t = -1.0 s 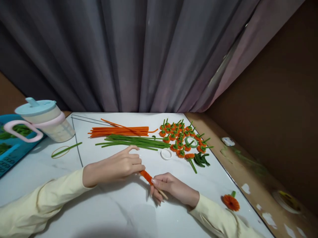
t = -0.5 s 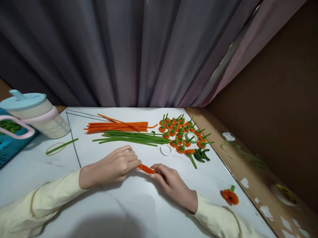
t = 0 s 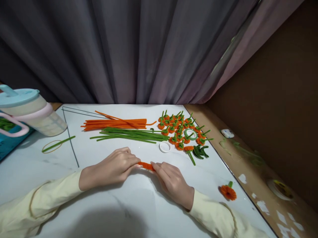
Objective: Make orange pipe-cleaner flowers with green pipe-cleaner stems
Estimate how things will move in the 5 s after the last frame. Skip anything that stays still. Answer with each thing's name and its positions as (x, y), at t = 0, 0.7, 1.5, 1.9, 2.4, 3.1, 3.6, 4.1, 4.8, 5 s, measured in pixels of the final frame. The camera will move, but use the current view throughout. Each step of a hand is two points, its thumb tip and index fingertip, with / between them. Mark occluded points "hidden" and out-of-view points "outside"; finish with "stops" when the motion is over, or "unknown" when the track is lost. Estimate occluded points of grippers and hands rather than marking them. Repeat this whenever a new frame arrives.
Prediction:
coiled orange pipe cleaner: (146, 166) (150, 167) (134, 162) (127, 159) (130, 157) (127, 157) stops
thin wooden stick: (150, 167) (151, 168) hidden hidden hidden hidden hidden hidden (125, 156) (125, 156)
left hand: (139, 164)/(136, 170) (134, 169)/(148, 168) (125, 160)/(135, 160) (123, 158)/(126, 162) (118, 158)/(124, 163) (120, 157)/(120, 165) (123, 160)/(130, 151) (123, 158)/(129, 146) (114, 163)/(126, 144) (114, 163)/(127, 145)
right hand: (156, 172)/(150, 164) (157, 170)/(151, 165) (136, 162)/(133, 161) (131, 160)/(128, 161) (130, 159)/(130, 159) (129, 161)/(129, 162) (133, 160)/(131, 159) (133, 162)/(129, 161) (130, 161)/(121, 156) (129, 162)/(121, 157)

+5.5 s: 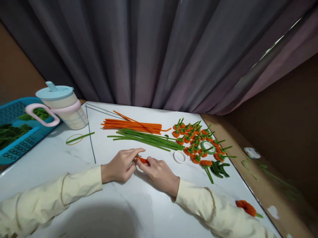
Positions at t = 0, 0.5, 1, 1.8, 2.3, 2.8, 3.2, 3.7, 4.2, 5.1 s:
coiled orange pipe cleaner: (143, 161) (146, 154) (143, 153) (147, 153) (149, 156) (149, 158) (149, 160) (149, 164) (149, 161) (150, 157)
thin wooden stick: (142, 160) (144, 152) (141, 151) (146, 150) (148, 153) (148, 154) (148, 157) (147, 158) (147, 158) (149, 152)
left hand: (133, 162)/(146, 151) (139, 145)/(139, 155) (144, 146)/(139, 157) (150, 145)/(143, 159) (152, 149)/(148, 161) (154, 149)/(155, 156) (152, 156)/(156, 158) (152, 159)/(157, 160) (151, 157)/(155, 160) (154, 150)/(158, 157)
right hand: (146, 168)/(137, 160) (151, 160)/(143, 152) (144, 156)/(147, 156) (147, 154)/(144, 155) (149, 155)/(145, 161) (148, 156)/(143, 167) (146, 161)/(146, 172) (144, 165)/(147, 172) (144, 161)/(149, 171) (147, 159)/(147, 171)

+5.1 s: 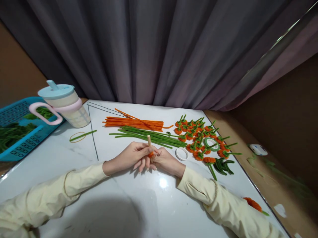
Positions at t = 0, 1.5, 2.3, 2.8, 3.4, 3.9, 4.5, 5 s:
coiled orange pipe cleaner: (151, 154) (148, 146) stops
thin wooden stick: (150, 149) (147, 144) (146, 145) (144, 144) (145, 144) (145, 145) stops
left hand: (155, 147)/(159, 155) (150, 139)/(152, 149) (148, 140)/(151, 147) (146, 140)/(151, 146) (146, 139)/(151, 146) (147, 140)/(151, 146) (147, 139)/(151, 147) (149, 139)/(149, 150)
right hand: (148, 156)/(148, 168) (152, 153)/(147, 158) (150, 152)/(144, 158) (149, 152)/(143, 156) (150, 153)/(144, 157) (150, 153)/(145, 158) stops

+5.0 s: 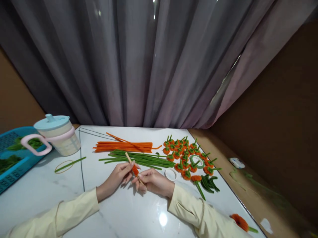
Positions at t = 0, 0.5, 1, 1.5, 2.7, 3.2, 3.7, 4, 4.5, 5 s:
coiled orange pipe cleaner: (135, 170) (135, 171) (135, 171) (135, 171) (136, 172) (136, 173) (133, 171) (128, 193) (131, 200) (128, 214)
thin wooden stick: (135, 169) (135, 170) (135, 170) (135, 170) (134, 169) (134, 169) (134, 171) (126, 194) (141, 196) (150, 212)
left hand: (136, 162)/(137, 173) (135, 162)/(138, 172) (136, 163)/(137, 173) (136, 164)/(137, 174) (137, 166)/(137, 174) (137, 166)/(139, 174) (130, 165)/(133, 172) (133, 179)/(135, 189) (139, 194)/(128, 207) (138, 210)/(127, 224)
right hand: (139, 175)/(133, 183) (139, 176)/(133, 185) (140, 176)/(133, 182) (140, 177)/(133, 184) (137, 175)/(134, 183) (136, 173)/(135, 183) (139, 173)/(143, 185) (139, 192)/(142, 195) (144, 200)/(150, 205) (159, 217)/(158, 225)

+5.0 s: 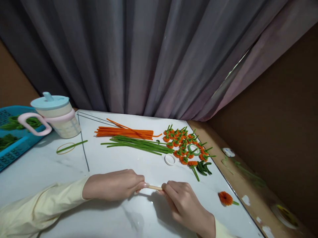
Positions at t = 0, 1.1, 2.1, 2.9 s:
coiled orange pipe cleaner: (137, 188) (124, 179) (121, 168) (121, 165)
thin wooden stick: (154, 188) hidden (152, 158) (152, 158)
green pipe cleaner: hidden (135, 142) (183, 142) (175, 142)
left hand: (146, 185)/(136, 196) (137, 170)/(136, 184) (130, 163)/(126, 172) (131, 160)/(124, 167)
right hand: (164, 191)/(163, 198) (137, 148)/(140, 149) (181, 142)/(176, 146) (170, 140)/(171, 149)

